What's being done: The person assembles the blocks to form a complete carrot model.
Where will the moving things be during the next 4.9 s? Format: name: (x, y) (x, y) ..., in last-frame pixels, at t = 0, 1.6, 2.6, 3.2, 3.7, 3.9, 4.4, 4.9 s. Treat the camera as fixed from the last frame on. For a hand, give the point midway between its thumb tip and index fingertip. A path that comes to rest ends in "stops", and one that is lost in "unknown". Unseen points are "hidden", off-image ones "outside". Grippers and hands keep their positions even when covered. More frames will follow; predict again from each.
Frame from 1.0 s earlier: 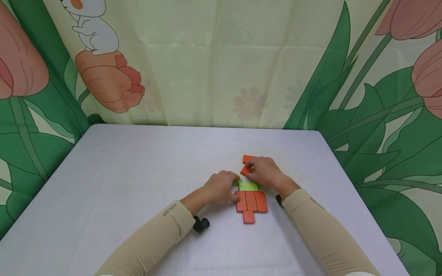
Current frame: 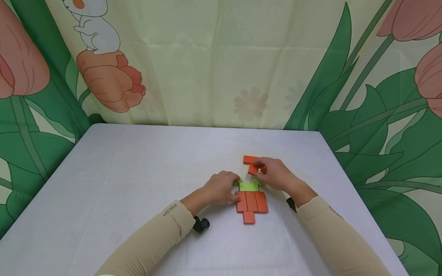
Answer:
small orange square block: (253, 170) (261, 217) stops
right hand: (256, 171) (264, 217) (264, 216) (271, 190) (261, 164) (258, 161) (254, 160) (254, 161)

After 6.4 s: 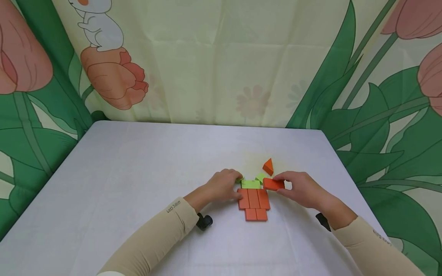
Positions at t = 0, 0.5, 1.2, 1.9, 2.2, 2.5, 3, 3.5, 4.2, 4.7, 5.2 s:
orange rectangular block: (274, 185) (267, 211) (261, 226) (260, 226) stops
orange triangular block: (268, 167) (268, 167) (268, 167) (268, 167) (268, 167) (268, 167) (268, 167) (269, 165) (267, 163) (270, 188) (265, 220)
right hand: (278, 187) (271, 214) (265, 229) (261, 226) (260, 227) (260, 226) (273, 176) (273, 164) (267, 164) (270, 188) (265, 222)

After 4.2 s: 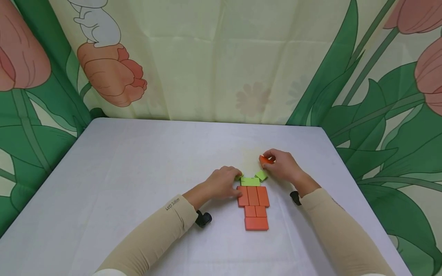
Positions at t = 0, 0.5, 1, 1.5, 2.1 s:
orange triangular block: (266, 161) (268, 186) (263, 218) (259, 233) (257, 233)
right hand: (266, 161) (268, 186) (263, 219) (258, 235) (257, 237)

